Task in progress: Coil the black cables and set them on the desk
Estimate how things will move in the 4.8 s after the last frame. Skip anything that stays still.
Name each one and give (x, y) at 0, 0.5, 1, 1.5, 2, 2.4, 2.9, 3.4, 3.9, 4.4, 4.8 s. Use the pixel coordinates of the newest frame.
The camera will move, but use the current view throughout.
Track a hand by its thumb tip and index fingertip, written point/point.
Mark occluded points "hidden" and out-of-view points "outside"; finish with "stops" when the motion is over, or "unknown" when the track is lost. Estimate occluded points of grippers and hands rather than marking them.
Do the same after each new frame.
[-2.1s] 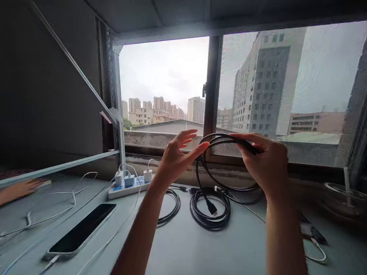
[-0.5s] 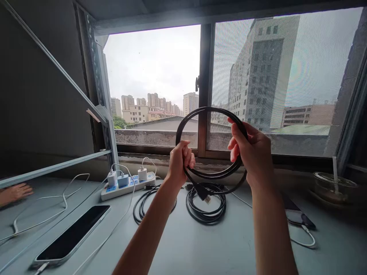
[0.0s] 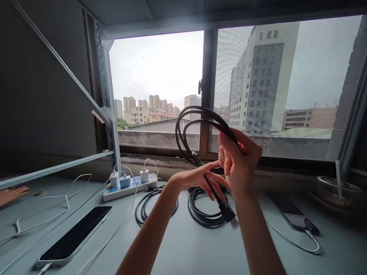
black HDMI cable: (206, 141) (209, 138) (207, 151) (212, 149) (215, 147) (207, 154) (214, 159) (211, 161) (210, 160) (207, 162) (208, 167)
left hand: (220, 161)/(228, 193) (194, 139)/(196, 144) (189, 138)/(189, 154) (179, 128)/(184, 152) (181, 129)/(183, 146) (182, 133)/(191, 145) (192, 137)/(201, 146) (192, 135)/(201, 146) (190, 133)/(191, 135) (199, 136)/(199, 152) (196, 135)/(195, 159)
right hand: (219, 135)/(217, 134) (223, 132)/(228, 126) (215, 139)/(222, 124) (226, 134)/(226, 124) (229, 130)/(233, 121) (220, 135)/(219, 131) (227, 136)/(225, 133) (221, 137)/(218, 132) (219, 136)/(216, 134) (216, 138)/(213, 133) (199, 154)/(199, 146)

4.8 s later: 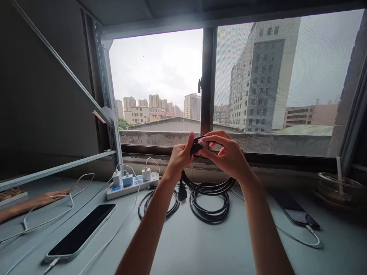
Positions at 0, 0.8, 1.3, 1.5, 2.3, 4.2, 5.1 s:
black HDMI cable: (208, 164) (214, 158) (206, 163) (207, 162) (214, 201) (210, 201) (210, 201)
black HDMI cable: (159, 204) (159, 204) (159, 204) (159, 204) (159, 204) (165, 197) (168, 157)
left hand: (196, 132)/(196, 157) (205, 152)/(199, 165) (196, 145)/(190, 163) (198, 146)/(188, 159) (202, 195)/(197, 192) (186, 180)/(182, 186) (148, 118)/(153, 132)
right hand: (200, 151)/(200, 144) (233, 129)/(233, 133) (215, 150)/(219, 146) (218, 148)/(220, 152) (222, 190)/(223, 190) (232, 149)/(233, 146) (178, 187)/(180, 187)

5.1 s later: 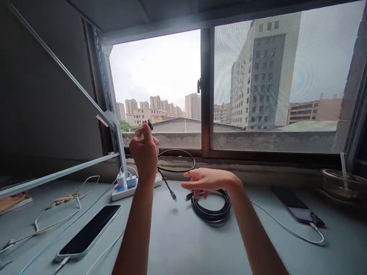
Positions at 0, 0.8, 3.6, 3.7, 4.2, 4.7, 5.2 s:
black HDMI cable: (167, 159) hidden (232, 167) (231, 165) (247, 171) hidden hidden
left hand: (148, 121)/(153, 135) (147, 127)/(155, 134) (202, 129)/(201, 137) (204, 129)/(202, 137) (208, 140)/(197, 124) (187, 135)/(180, 158) (211, 149)/(213, 167)
right hand: (179, 187)/(182, 186) (271, 118)/(266, 130) (198, 168)/(203, 149) (200, 167)/(199, 152) (222, 139)/(225, 129) (220, 140)/(224, 125) (259, 119)/(257, 106)

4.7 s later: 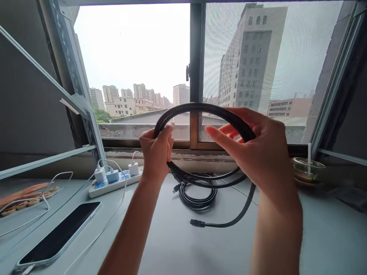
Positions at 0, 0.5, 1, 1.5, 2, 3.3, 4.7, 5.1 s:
black HDMI cable: (204, 147) (232, 139) (223, 127) (199, 122) (200, 140) (204, 145) (208, 149) (210, 155)
left hand: (173, 125)/(164, 150) (198, 141)/(201, 159) (222, 146)/(229, 163) (178, 128)/(180, 127) (184, 127)/(185, 128) (178, 122)/(179, 139) (192, 123)/(202, 131) (193, 125)/(204, 134)
right hand: (209, 129)/(213, 114) (251, 106)/(249, 92) (241, 110)/(248, 71) (213, 118)/(227, 104) (210, 124)/(218, 105) (216, 122)/(216, 112) (215, 124)/(213, 123) (216, 129)/(217, 136)

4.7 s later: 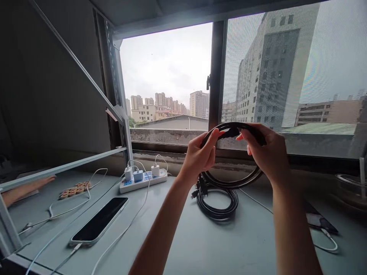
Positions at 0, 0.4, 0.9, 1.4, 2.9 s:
black HDMI cable: (233, 155) (236, 161) (235, 167) (225, 165) (218, 197)
left hand: (219, 129)/(228, 137) (220, 131)/(229, 140) (216, 132)/(210, 156) (216, 134)/(212, 151) (210, 183)/(203, 177)
right hand: (240, 130)/(238, 129) (242, 135)/(242, 142) (237, 134)/(241, 150) (221, 143)/(221, 133) (218, 177)/(219, 177)

